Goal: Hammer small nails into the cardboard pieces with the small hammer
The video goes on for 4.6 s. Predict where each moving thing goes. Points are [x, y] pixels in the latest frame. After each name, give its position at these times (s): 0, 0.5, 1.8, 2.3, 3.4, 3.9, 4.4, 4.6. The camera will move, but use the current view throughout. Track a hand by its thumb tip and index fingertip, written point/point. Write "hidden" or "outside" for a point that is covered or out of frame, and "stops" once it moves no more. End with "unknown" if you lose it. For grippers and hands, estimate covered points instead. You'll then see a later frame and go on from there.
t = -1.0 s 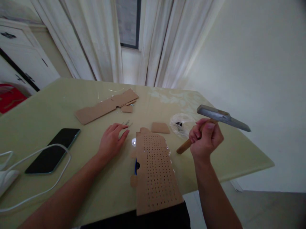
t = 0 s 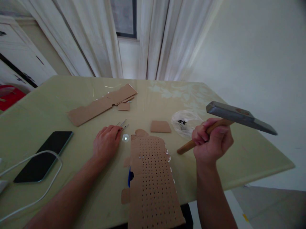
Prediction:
small hammer with wooden handle: [222, 123] [219, 125] [222, 126] [225, 128] [220, 129] [221, 129] [227, 131] [227, 133]
small steel nail: [123, 127] [126, 135] [132, 134] [126, 134] [107, 129] [112, 130] [107, 133] [110, 133]
left hand: [120, 130]/[122, 130] [122, 128]/[125, 127] [127, 136]/[128, 137] [125, 136]/[126, 139] [107, 132]/[109, 135] [111, 132]/[112, 134] [106, 135]/[103, 137] [108, 137]/[105, 139]
right hand: [223, 124]/[205, 128] [221, 125]/[204, 128] [227, 127]/[207, 129] [230, 128]/[209, 130] [223, 132]/[204, 131] [223, 131]/[205, 131] [231, 133]/[210, 133] [232, 135]/[210, 134]

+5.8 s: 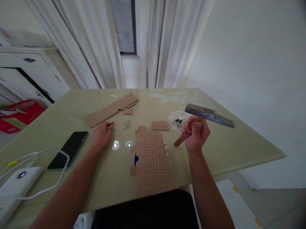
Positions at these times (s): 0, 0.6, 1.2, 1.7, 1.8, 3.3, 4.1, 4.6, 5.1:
small hammer with wooden handle: [199, 120] [199, 117] [200, 116] [196, 112] [196, 112] [195, 114] [164, 132] [167, 130] [165, 132]
small steel nail: [112, 123] [115, 123] [147, 138] [147, 142] stops
left hand: [112, 125]/[112, 125] [116, 124]/[116, 125] [145, 137]/[146, 138] [147, 142]/[149, 142] [147, 142]/[149, 143] [146, 143]/[149, 143] [148, 144]/[150, 145] stops
right hand: [198, 121]/[189, 123] [198, 118]/[189, 121] [198, 117]/[189, 120] [196, 112]/[187, 117] [197, 113]/[187, 117] [194, 115]/[186, 119] [160, 136]/[168, 142] [159, 133]/[168, 139] [159, 137]/[165, 142]

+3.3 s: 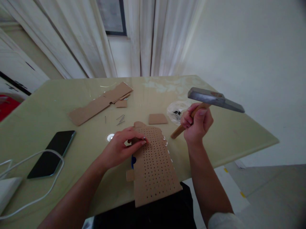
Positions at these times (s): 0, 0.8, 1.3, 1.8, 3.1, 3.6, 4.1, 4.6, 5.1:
small hammer with wooden handle: [202, 107] [164, 129] [168, 126] [165, 128] [197, 99] [192, 98] [201, 99] [198, 100] [202, 99]
small steel nail: [105, 120] [105, 120] [105, 120] [105, 120] hidden hidden [106, 122] [115, 115] [141, 137]
left hand: [144, 141]/[147, 141] [146, 142]/[148, 143] [146, 142]/[148, 143] [146, 142]/[148, 143] [115, 118]/[116, 114] [109, 120]/[111, 120] [103, 123]/[103, 125] [112, 118]/[114, 115] [142, 138]/[146, 138]
right hand: [201, 108]/[190, 112] [159, 134]/[169, 140] [159, 131]/[169, 137] [158, 135]/[166, 140] [190, 99]/[183, 109] [189, 97]/[181, 105] [200, 99]/[189, 106] [196, 101]/[187, 107] [200, 99]/[190, 108]

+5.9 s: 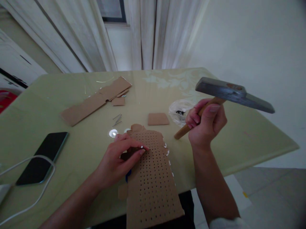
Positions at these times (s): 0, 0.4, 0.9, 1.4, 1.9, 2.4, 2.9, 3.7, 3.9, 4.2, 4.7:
small hammer with wooden handle: [216, 102] [215, 102] [187, 112] [174, 144] [166, 144] [167, 143] [175, 139] [182, 126] [206, 102] [202, 101] [224, 103]
small steel nail: [142, 149] [142, 149] [146, 150] [146, 152] [147, 153] [147, 152] [145, 154] stops
left hand: [142, 149]/[147, 148] [142, 149]/[147, 149] [146, 150]/[148, 150] [146, 149]/[147, 149] [147, 149]/[149, 149] [147, 149]/[149, 149] [150, 153]/[152, 145] [151, 157]/[151, 139] [132, 134]/[134, 129] [113, 124]/[113, 124] [114, 129]/[114, 130]
right hand: [213, 102]/[198, 111] [213, 102]/[198, 111] [182, 117]/[178, 124] [165, 152]/[174, 155] [162, 149]/[172, 151] [163, 147]/[173, 152] [167, 147]/[172, 152] [175, 132]/[180, 143] [200, 103]/[189, 112] [199, 99]/[188, 107] [221, 103]/[204, 113]

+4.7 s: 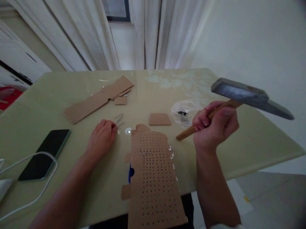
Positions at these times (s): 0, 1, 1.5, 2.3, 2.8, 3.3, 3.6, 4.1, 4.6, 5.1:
small hammer with wooden handle: [230, 105] [228, 106] [224, 107] [228, 108] [224, 107] [225, 108] [225, 108] [225, 107] [225, 108] [194, 119]
small steel nail: [120, 125] [131, 127] [137, 132] [150, 141] [148, 148] [151, 150] [151, 150] [152, 150] [152, 150] [156, 149]
left hand: [115, 128]/[116, 129] [123, 140]/[131, 138] unknown
right hand: [227, 104]/[208, 114] [226, 107]/[205, 114] [221, 109]/[203, 113] [225, 108]/[205, 113] [223, 107]/[203, 115] [223, 107]/[202, 115] [223, 108]/[203, 115] [224, 107]/[202, 115] [224, 108]/[203, 115] [187, 122]/[184, 130]

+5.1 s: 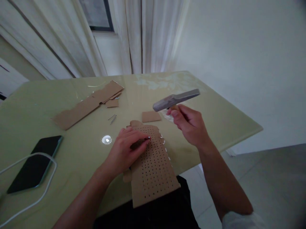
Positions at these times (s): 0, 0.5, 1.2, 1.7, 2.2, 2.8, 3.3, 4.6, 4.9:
small hammer with wooden handle: [175, 108] [167, 132] [171, 127] [165, 135] [165, 131] [195, 87] [194, 94] [198, 98] [202, 96]
small steel nail: hidden hidden hidden hidden hidden hidden [112, 121] [122, 122] [136, 133]
left hand: [147, 140]/[150, 141] [147, 140]/[150, 139] [148, 140]/[150, 140] [152, 146]/[152, 139] [155, 150]/[153, 136] [114, 118]/[114, 116] [114, 121]/[112, 123] [123, 122]/[124, 121] [137, 135]/[138, 132]
right hand: [171, 110]/[170, 118] [164, 135]/[172, 141] [164, 132]/[172, 140] [163, 138]/[168, 142] [161, 137]/[165, 141] [192, 85]/[177, 94] [192, 94]/[180, 98] [203, 95]/[188, 98] [201, 96]/[188, 98]

